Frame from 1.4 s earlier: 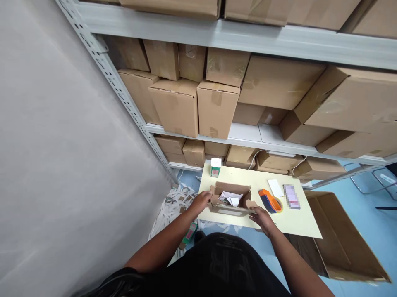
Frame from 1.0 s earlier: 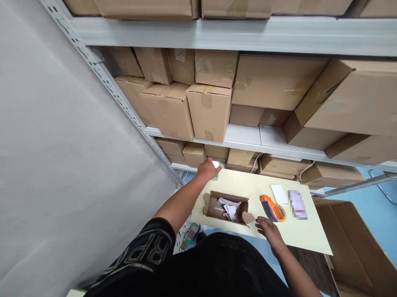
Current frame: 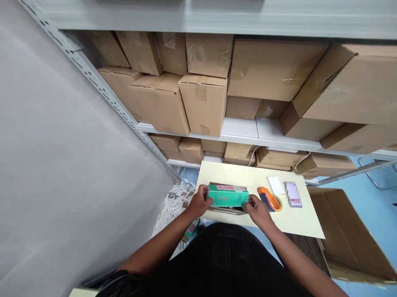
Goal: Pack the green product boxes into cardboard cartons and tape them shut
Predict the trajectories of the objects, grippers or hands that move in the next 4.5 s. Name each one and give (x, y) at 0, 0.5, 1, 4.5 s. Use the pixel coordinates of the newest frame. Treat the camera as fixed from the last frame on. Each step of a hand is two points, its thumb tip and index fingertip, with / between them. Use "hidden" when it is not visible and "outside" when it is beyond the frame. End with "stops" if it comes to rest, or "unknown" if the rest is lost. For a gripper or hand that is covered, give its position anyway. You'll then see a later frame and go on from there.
small cardboard carton: (227, 202) (228, 206) (229, 204) outside
green product box: (228, 196) (227, 206) (229, 203) hidden
left hand: (212, 200)/(210, 190) (206, 198)/(201, 188) (212, 203)/(210, 202) unknown
right hand: (245, 203)/(246, 203) (247, 207)/(251, 207) (245, 207)/(245, 207) outside

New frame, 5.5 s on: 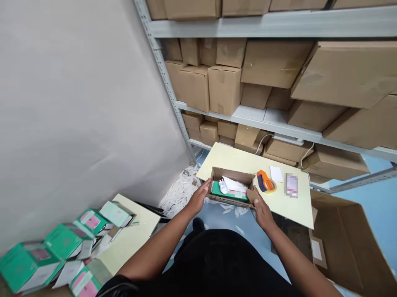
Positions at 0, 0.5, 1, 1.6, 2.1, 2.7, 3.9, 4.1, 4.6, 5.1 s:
small cardboard carton: (231, 188) (228, 172) (228, 170) (230, 169) (230, 170) (224, 170) (229, 174) stops
green product box: (228, 191) (228, 173) hidden hidden hidden hidden hidden hidden hidden hidden
orange and blue tape dispenser: (265, 181) (265, 181) (265, 181) (263, 182) (266, 174) (229, 165) (227, 166) (231, 167) (270, 189) (255, 193)
crumpled white packing paper: (233, 185) (229, 170) (230, 168) hidden hidden hidden hidden hidden hidden hidden
left hand: (207, 187)/(210, 180) (217, 171)/(219, 166) (217, 168)/(217, 157) (221, 165)/(219, 165) (225, 167)/(226, 170) (223, 157)/(224, 163) (221, 160)/(224, 159) (221, 160)/(223, 161) (221, 159)/(222, 161) (220, 159)/(221, 158)
right hand: (255, 200)/(254, 188) (242, 177)/(242, 174) (240, 176)/(248, 173) (259, 185)/(264, 183) (267, 175)/(266, 180) (230, 160)/(236, 168) (227, 163)/(234, 170) (230, 164)/(238, 171) (267, 182)/(276, 195) (256, 183)/(257, 192)

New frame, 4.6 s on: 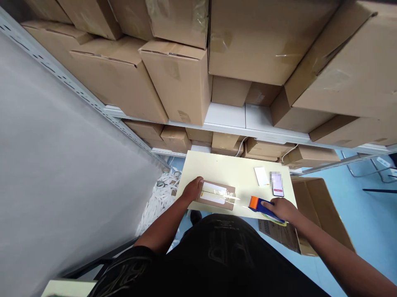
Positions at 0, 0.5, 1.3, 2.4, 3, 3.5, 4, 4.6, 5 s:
small cardboard carton: (216, 196) (215, 196) (216, 190) (216, 180) (216, 180) (215, 179) (215, 181) (215, 186) (219, 184)
orange and blue tape dispenser: (265, 210) (249, 213) (252, 196) (240, 209) (253, 212) (238, 213) (226, 214) (231, 196) (224, 222)
left hand: (202, 180)/(204, 180) (201, 180)/(201, 176) (200, 194)/(197, 183) (232, 192)/(231, 196) (252, 188)/(246, 193) (234, 182)/(235, 181) (212, 169)/(205, 163) (215, 208)/(214, 187) (223, 202)/(218, 184)
right hand: (261, 201)/(271, 211) (247, 197)/(249, 206) (231, 202)/(232, 192) (247, 215)/(245, 218) (260, 210)/(259, 222) unknown

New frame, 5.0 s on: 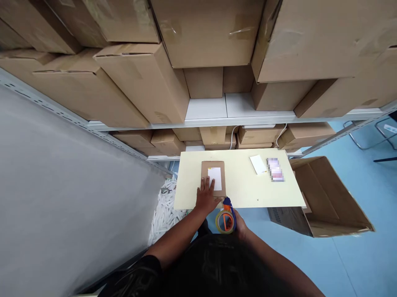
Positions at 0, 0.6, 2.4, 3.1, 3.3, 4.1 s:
orange and blue tape dispenser: (226, 217) (234, 187) (228, 218) (254, 189) (256, 177) (252, 180)
left hand: (222, 197)/(214, 179) (213, 195)/(212, 178) (221, 196)/(216, 177) (220, 195)/(215, 177) (220, 195)/(215, 176) (215, 191)/(214, 177)
right hand: (231, 208)/(223, 214) (237, 178)/(233, 184) (226, 204)/(226, 209) (259, 178)/(254, 185) (263, 166)/(259, 173) (262, 171)/(257, 175)

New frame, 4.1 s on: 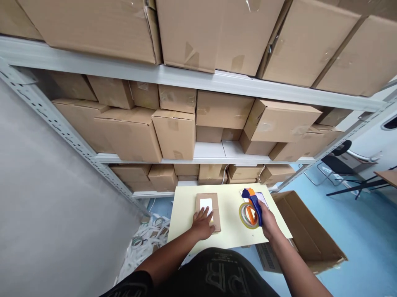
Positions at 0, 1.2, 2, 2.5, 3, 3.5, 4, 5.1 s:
small cardboard carton: (208, 211) (207, 214) (217, 218) (216, 208) (219, 205) stops
orange and blue tape dispenser: (251, 209) (223, 149) stops
white shipping label: (249, 197) (249, 197) (249, 197) (249, 197) (249, 197) (248, 193) (247, 195) (238, 183)
left hand: (215, 227)/(213, 211) (208, 201)/(207, 197) (201, 206)/(200, 213) (203, 213)/(201, 209) (221, 203)/(222, 205) (253, 208)/(250, 204) (246, 203)/(246, 205) (233, 183)/(232, 184)
right hand: (258, 200)/(254, 205) (227, 210)/(228, 219) (231, 201)/(231, 209) (232, 207)/(233, 208) (241, 220)/(239, 226) (259, 229)/(259, 235) (264, 228)/(264, 234) (249, 195)/(245, 189)

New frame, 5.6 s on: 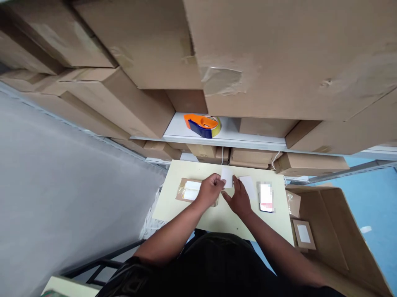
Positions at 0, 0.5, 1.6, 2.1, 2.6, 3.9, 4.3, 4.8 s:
white shipping label: (227, 177) (195, 194) (180, 205) (184, 198) (169, 204) (188, 198) (189, 195) (196, 193)
left hand: (225, 180)/(222, 185) (173, 207)/(179, 206) (161, 217)/(168, 217) (168, 214)/(173, 215) (173, 212)/(175, 215) (177, 196)/(180, 197) (183, 195)/(184, 194) (189, 191)/(188, 187)
right hand: (226, 191)/(233, 177) (185, 199)/(191, 198) (173, 212)/(178, 212) (183, 207)/(194, 199) (174, 211)/(176, 212) (202, 204)/(205, 200) (203, 204)/(204, 200) (205, 199)/(204, 199)

